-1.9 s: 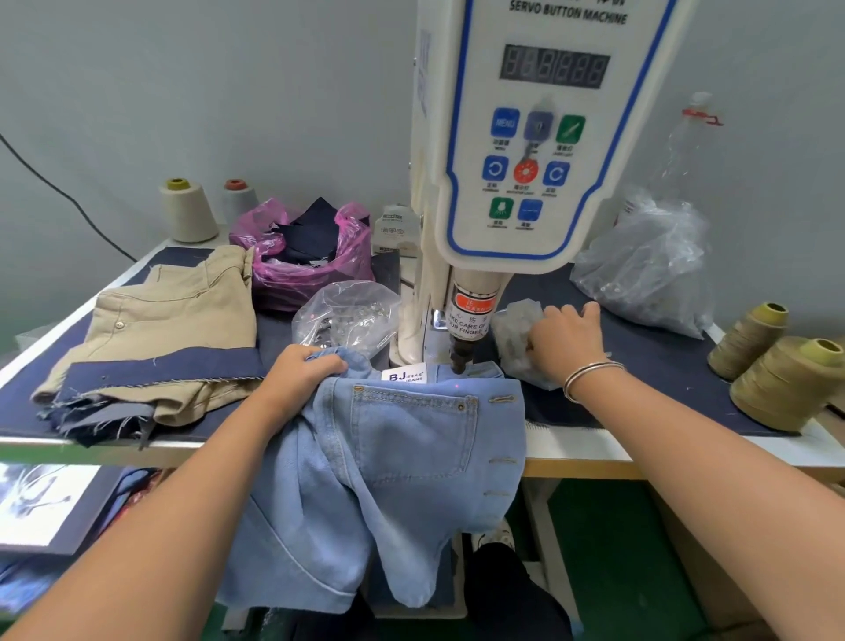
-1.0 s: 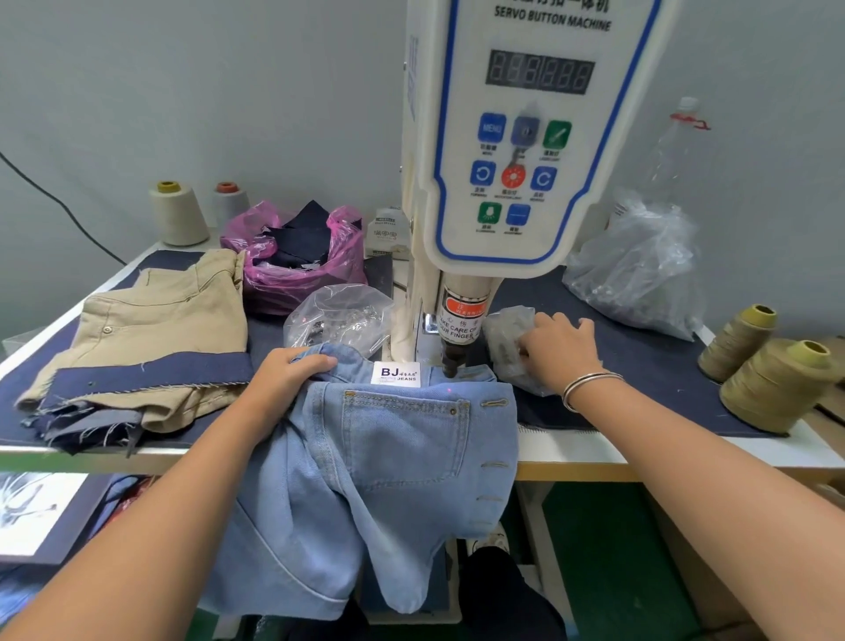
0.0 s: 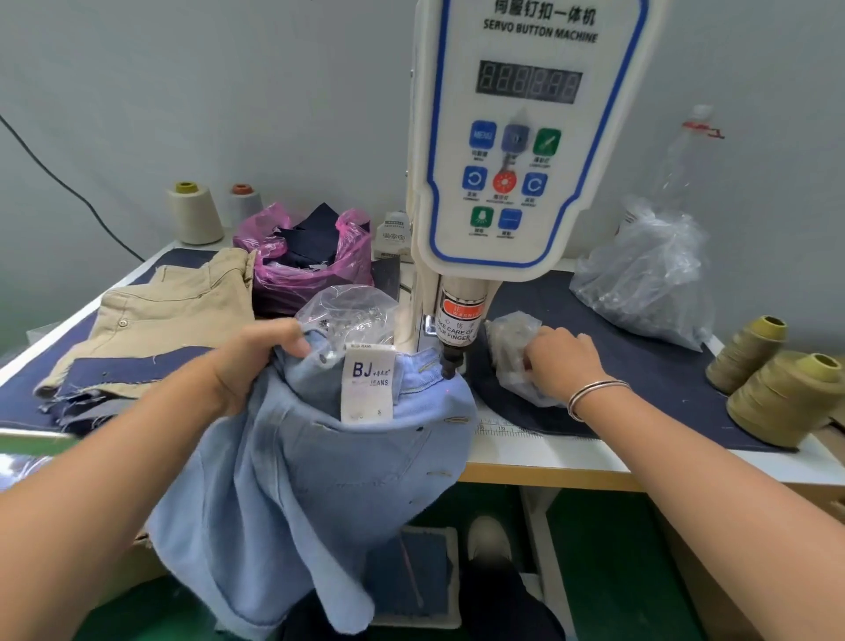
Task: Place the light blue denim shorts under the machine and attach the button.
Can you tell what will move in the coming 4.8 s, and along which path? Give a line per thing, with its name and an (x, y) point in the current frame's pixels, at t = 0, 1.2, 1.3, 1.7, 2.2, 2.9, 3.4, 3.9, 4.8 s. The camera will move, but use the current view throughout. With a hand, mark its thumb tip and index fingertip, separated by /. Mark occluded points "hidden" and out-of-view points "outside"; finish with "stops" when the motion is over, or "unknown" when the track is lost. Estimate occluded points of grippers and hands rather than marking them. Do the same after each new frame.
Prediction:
light blue denim shorts: (323, 476) (387, 472) (393, 475) (404, 471) (361, 509) (356, 516) stops
small metal button cap: hidden hidden hidden hidden (484, 388) (451, 380) (452, 378) hidden hidden
left hand: (308, 369)/(328, 369) (355, 350)/(379, 357) (358, 353)/(390, 354) (348, 343)/(376, 348) (369, 401)/(379, 409) (365, 393)/(371, 397) (360, 388)/(365, 393) (355, 377)/(341, 389) (348, 378)/(345, 387)
right hand: (536, 360)/(533, 359) (491, 360)/(498, 365) (470, 378)/(467, 390) (500, 356)/(485, 356) (478, 385)/(485, 397) (451, 376)/(437, 384) (453, 374)/(442, 382) (335, 332)/(324, 336) (325, 358)/(326, 363)

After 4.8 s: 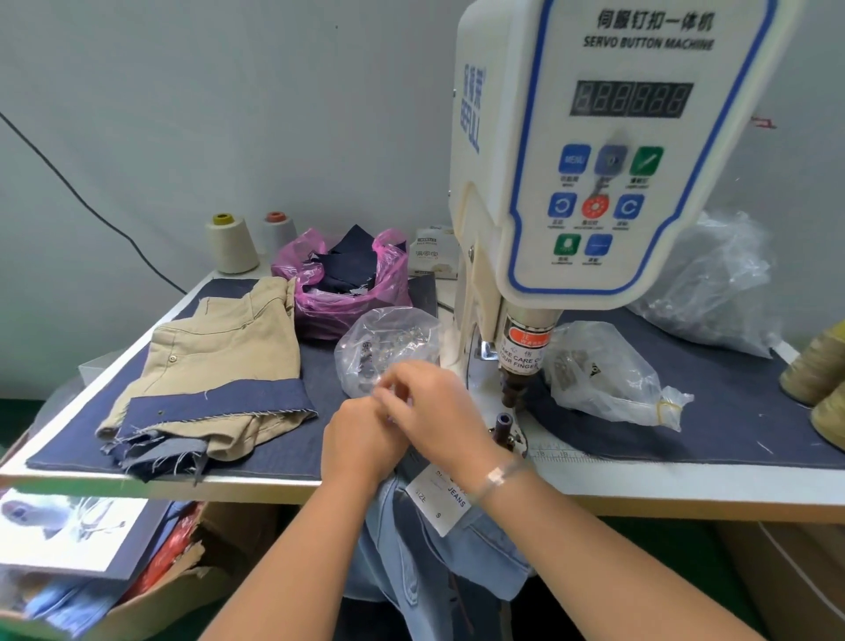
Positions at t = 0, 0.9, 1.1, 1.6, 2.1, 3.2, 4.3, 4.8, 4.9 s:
light blue denim shorts: (422, 555) (425, 539) (425, 543) (422, 541) (472, 524) (497, 496) stops
left hand: (398, 406)/(395, 415) (401, 412)/(392, 423) (401, 410)/(392, 423) (414, 429)/(416, 441) (461, 399)/(475, 407) (455, 394)/(471, 397) (468, 392)/(477, 384) stops
right hand: (378, 389)/(379, 393) (504, 416)/(508, 412) (503, 416)/(505, 412) (502, 471)/(489, 444) (528, 510)/(513, 494) (569, 374)/(545, 376) (595, 418)/(608, 390) stops

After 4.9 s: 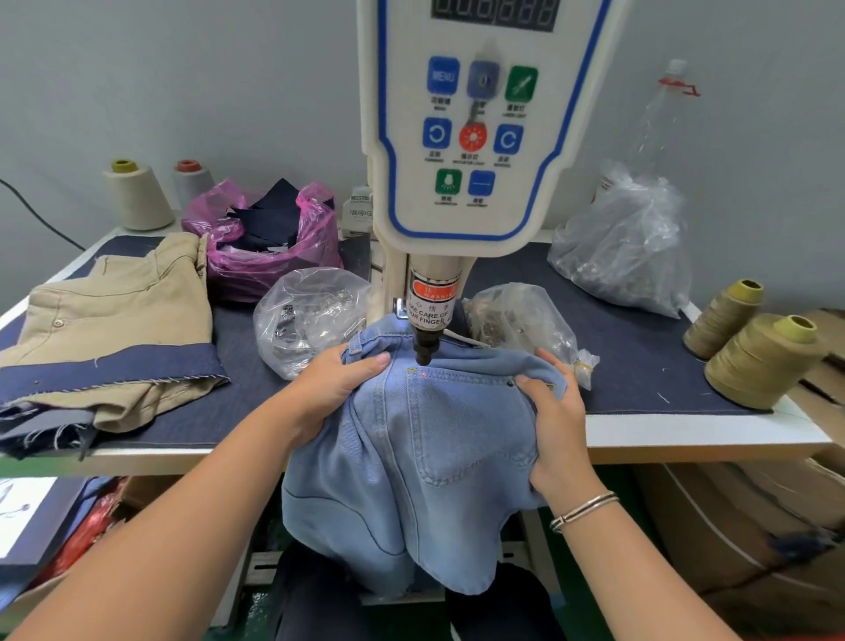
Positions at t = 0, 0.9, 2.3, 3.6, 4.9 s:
light blue denim shorts: (420, 455) (420, 455) (418, 457) (526, 497) (515, 455)
left hand: (390, 356)/(400, 347) (388, 354)/(397, 344) (384, 357)/(392, 350) (441, 466)/(452, 444) (465, 379)/(418, 405)
right hand: (516, 373)/(531, 346) (518, 374)/(535, 347) (524, 368)/(518, 353) (594, 371)/(570, 339) (624, 322)/(602, 312)

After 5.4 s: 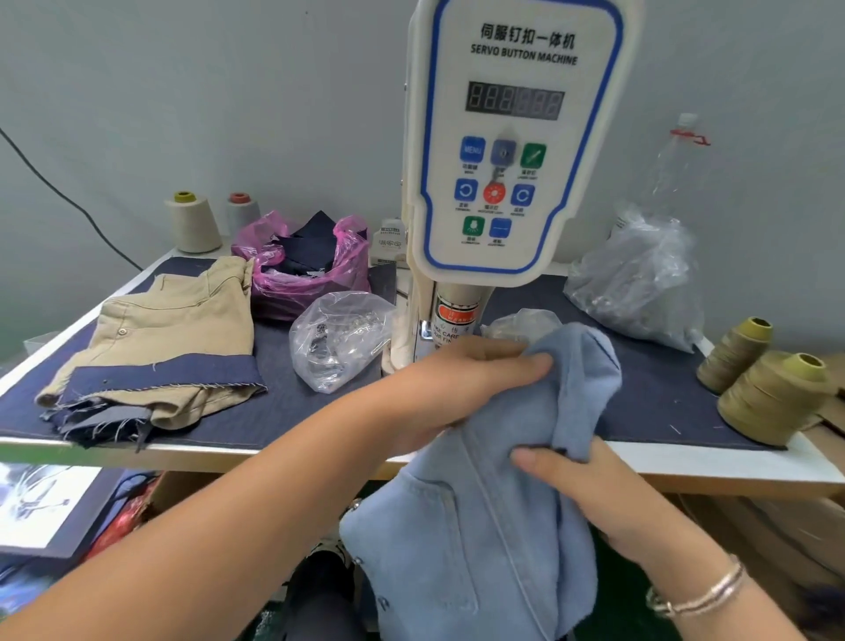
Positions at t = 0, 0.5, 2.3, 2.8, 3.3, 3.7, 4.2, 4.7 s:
light blue denim shorts: (488, 509) (550, 524) (527, 495) (455, 515) (274, 434) (303, 456) stops
left hand: (550, 365)/(560, 385) (470, 449)/(459, 535) (469, 426)/(488, 407) (450, 439)/(455, 431) (205, 282)/(231, 292) (258, 333)/(232, 347) stops
right hand: (503, 458)/(497, 426) (637, 404)/(579, 384) unknown

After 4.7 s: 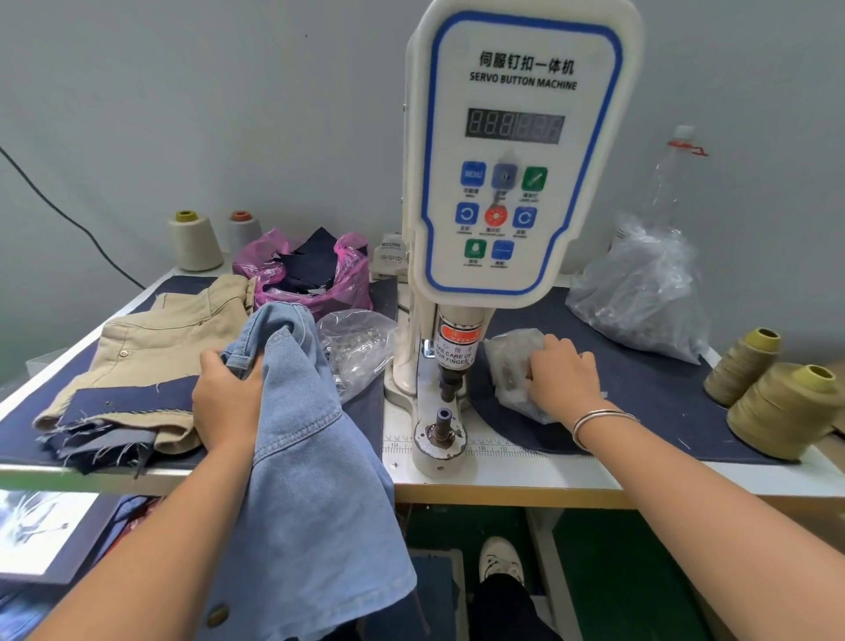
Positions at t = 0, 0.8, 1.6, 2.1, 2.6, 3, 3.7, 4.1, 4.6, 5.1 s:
light blue denim shorts: (301, 482) (304, 485) (306, 483) (255, 481) (274, 483) (275, 477) (277, 478) (272, 477) stops
left hand: (262, 349)/(234, 365) (260, 349)/(233, 364) (259, 349)/(234, 363) (188, 357)/(189, 385) (206, 357)/(203, 374) (210, 358)/(209, 375) (211, 357)/(210, 377) (211, 355)/(209, 374) stops
right hand: (534, 369)/(532, 366) (444, 406)/(441, 418) (455, 391)/(449, 397) (342, 397)/(330, 397) (334, 357)/(334, 351) (335, 341)/(333, 340) (338, 337)/(331, 332) (366, 414)/(368, 427) (451, 399)/(448, 400) (442, 405)/(443, 411)

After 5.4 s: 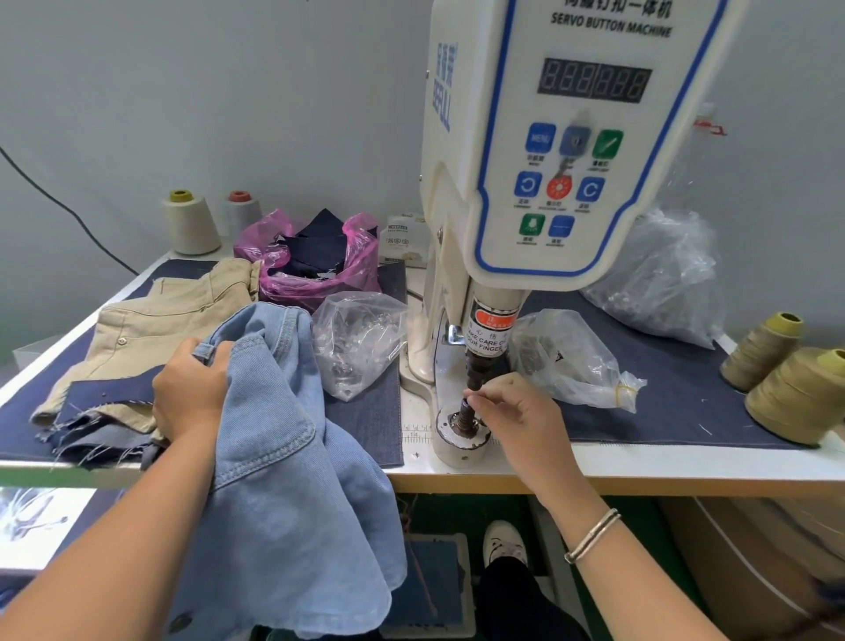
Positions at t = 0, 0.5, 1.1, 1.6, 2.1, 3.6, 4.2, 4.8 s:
light blue denim shorts: (288, 476) (267, 464) (348, 499) (457, 509) (461, 481) (450, 473) stops
left hand: (218, 343)/(215, 357) (226, 327)/(253, 312) (377, 381)/(351, 420) (434, 460)/(429, 467) (447, 384)/(445, 410) (424, 375)/(403, 391) stops
right hand: (466, 397)/(464, 398) (469, 435)/(454, 419) (384, 485)/(359, 462) (492, 420)/(468, 418) (506, 362)/(480, 374) (478, 358)/(476, 381) stops

